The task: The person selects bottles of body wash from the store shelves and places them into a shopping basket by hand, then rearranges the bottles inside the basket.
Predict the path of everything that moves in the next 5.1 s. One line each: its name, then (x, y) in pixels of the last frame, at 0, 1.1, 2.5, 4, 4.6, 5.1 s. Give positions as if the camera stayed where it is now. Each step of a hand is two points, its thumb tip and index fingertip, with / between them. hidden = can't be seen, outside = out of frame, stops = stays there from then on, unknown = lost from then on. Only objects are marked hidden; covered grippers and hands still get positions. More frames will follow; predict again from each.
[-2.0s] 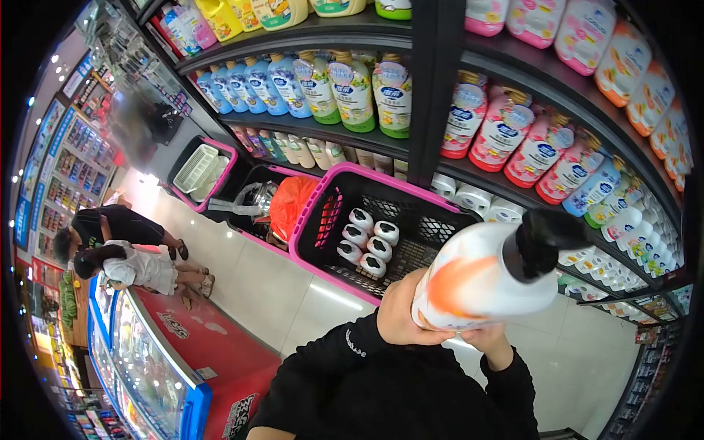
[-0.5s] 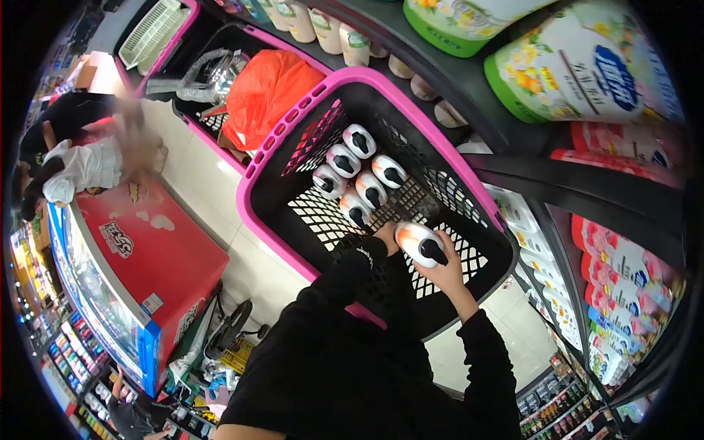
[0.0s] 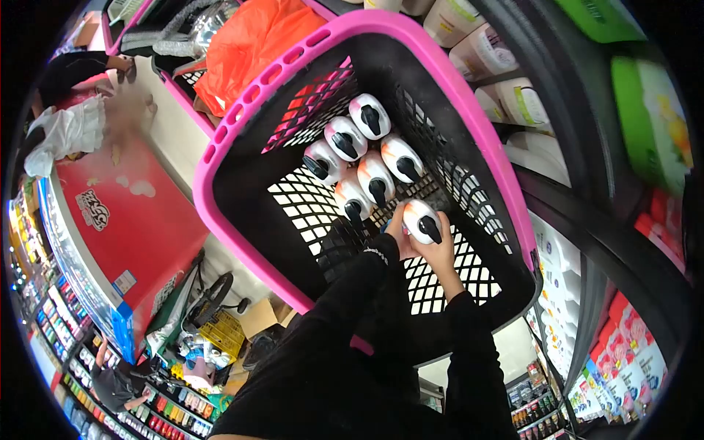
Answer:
white and orange body wash bottle with black pump: (421, 221) (433, 201) (455, 247) stops
left hand: (403, 202)/(426, 213) (408, 194)/(415, 203) (394, 410)/(408, 393) (491, 416)/(501, 403) (520, 406)/(529, 391) (554, 420)/(565, 410)
right hand: (413, 236)/(435, 212) (417, 235)/(444, 213) (401, 437)/(419, 423) (498, 437)/(508, 429) (525, 428)/(536, 419) (551, 435)/(559, 429)

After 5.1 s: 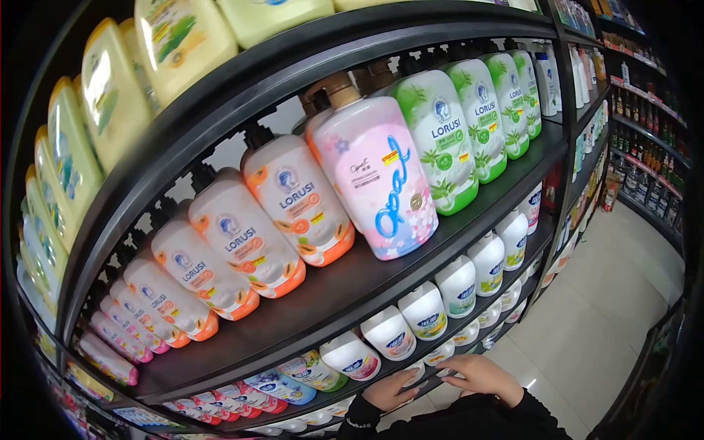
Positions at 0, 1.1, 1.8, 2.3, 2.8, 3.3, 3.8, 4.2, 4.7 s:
pink Opal body wash bottle with gold pump: (376, 176) (373, 172) (365, 184) (361, 189) (362, 190) (362, 195) (381, 233) (383, 275) (313, 395)
left hand: (417, 392)/(416, 369) (403, 227)/(337, 194) (399, 223)/(338, 199) (381, 220)/(346, 209) (382, 218)/(358, 195) (386, 228)/(360, 205) (407, 270)/(370, 246) (419, 354)/(360, 314) outside/(284, 401)
right hand: (445, 382)/(439, 368) (437, 249)/(435, 206) (440, 248)/(430, 228) (430, 234)/(421, 194) (391, 232)/(382, 199) (397, 238)/(388, 195) (422, 274)/(410, 224) (435, 356)/(416, 278) outside/(343, 386)

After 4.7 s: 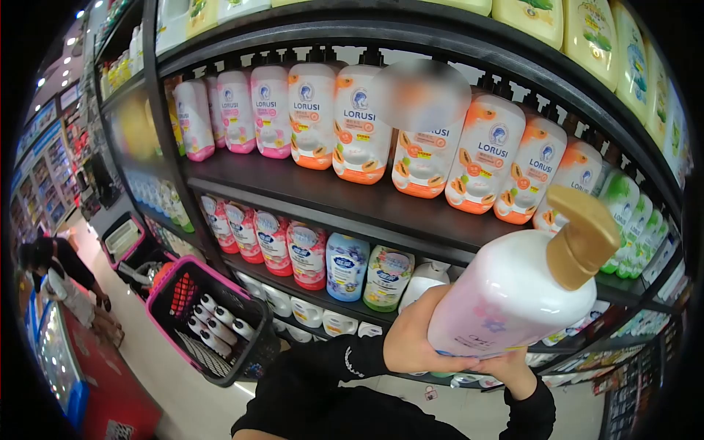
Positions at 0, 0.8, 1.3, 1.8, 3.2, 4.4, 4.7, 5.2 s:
pink Opal body wash bottle with gold pump: (512, 295) (394, 432) outside outside (211, 334) (238, 345) stops
left hand: (472, 366)/(465, 287) outside/(353, 404) outside outside/(197, 434) (216, 341)/(222, 339) (236, 338)/(240, 346) (235, 337)/(240, 344) (223, 348)/(224, 346)
right hand: (461, 371)/(485, 308) outside/(369, 404) outside outside (198, 330)/(203, 316) (235, 351)/(239, 336) (237, 352)/(244, 338) (218, 357)/(221, 354)

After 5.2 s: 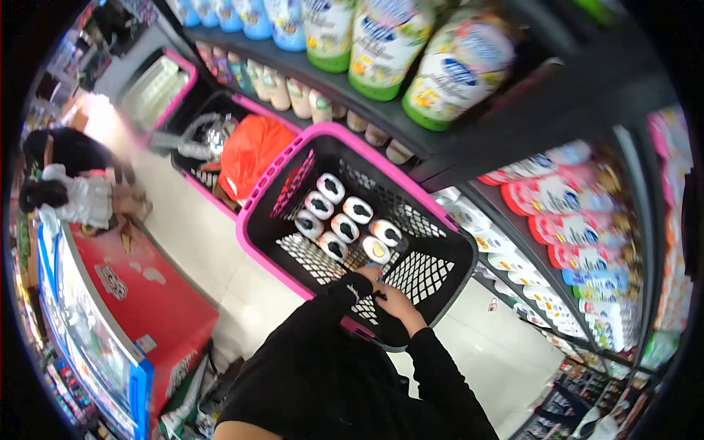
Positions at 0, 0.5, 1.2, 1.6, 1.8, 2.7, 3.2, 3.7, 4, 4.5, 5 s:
left hand: (380, 281)/(376, 273) (390, 364)/(395, 347) unknown
right hand: (377, 299)/(378, 290) (409, 386)/(415, 371) outside outside outside/(490, 435) (571, 391)/(575, 382) (617, 380)/(623, 375) (643, 359)/(652, 359) (644, 356)/(653, 355) stops

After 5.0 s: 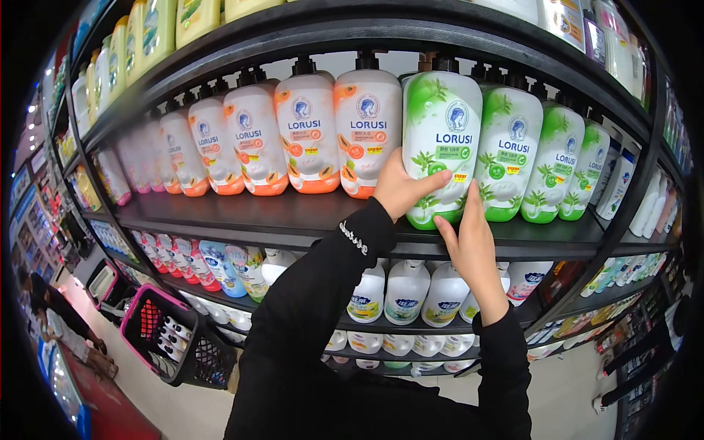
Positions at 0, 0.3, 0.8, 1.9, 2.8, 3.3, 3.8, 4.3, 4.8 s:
green and white Lorusi body wash bottle: (441, 148) (443, 154) (440, 183) (171, 300) (121, 387) (87, 353) (102, 315) (130, 324) (171, 351)
left hand: (449, 176)/(444, 156) (448, 176)/(446, 159) (440, 209)/(441, 183) (150, 346)/(165, 303) (105, 398)/(114, 374) (95, 376)/(102, 356) (109, 338)/(115, 319) (139, 339)/(143, 325) (178, 364)/(185, 367)
right hand: (440, 220)/(476, 183) (435, 227)/(485, 180) (421, 272)/(485, 218) (180, 371)/(175, 357) (135, 427)/(138, 418) (70, 364)/(92, 338) (92, 324)/(103, 303) (125, 329)/(130, 313) (162, 353)/(168, 340)

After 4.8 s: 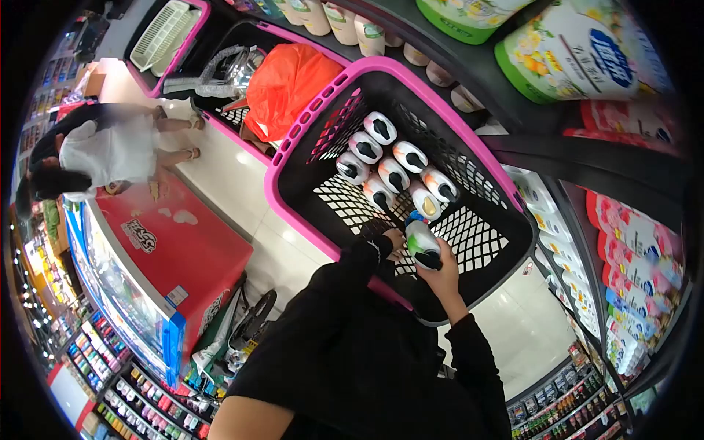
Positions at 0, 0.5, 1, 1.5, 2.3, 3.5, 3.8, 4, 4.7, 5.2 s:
green and white Lorusi body wash bottle: (422, 243) (406, 223) (407, 219) (411, 219) (425, 259) hidden hidden hidden hidden hidden
left hand: (413, 248)/(407, 236) (412, 218)/(399, 226) (412, 210)/(403, 212) (408, 207)/(402, 213) (438, 294)/(443, 274) (513, 421)/(519, 418) (562, 401)/(568, 398) (584, 395)/(589, 391) (615, 418)/(619, 411) unknown
right hand: (418, 265)/(438, 239) (404, 245)/(419, 223) (401, 233)/(417, 215) (411, 242)/(426, 218) (435, 326)/(443, 310) (479, 419)/(487, 410) (536, 408)/(544, 398) (555, 403)/(562, 394) (596, 401)/(603, 396) (615, 408)/(620, 409)

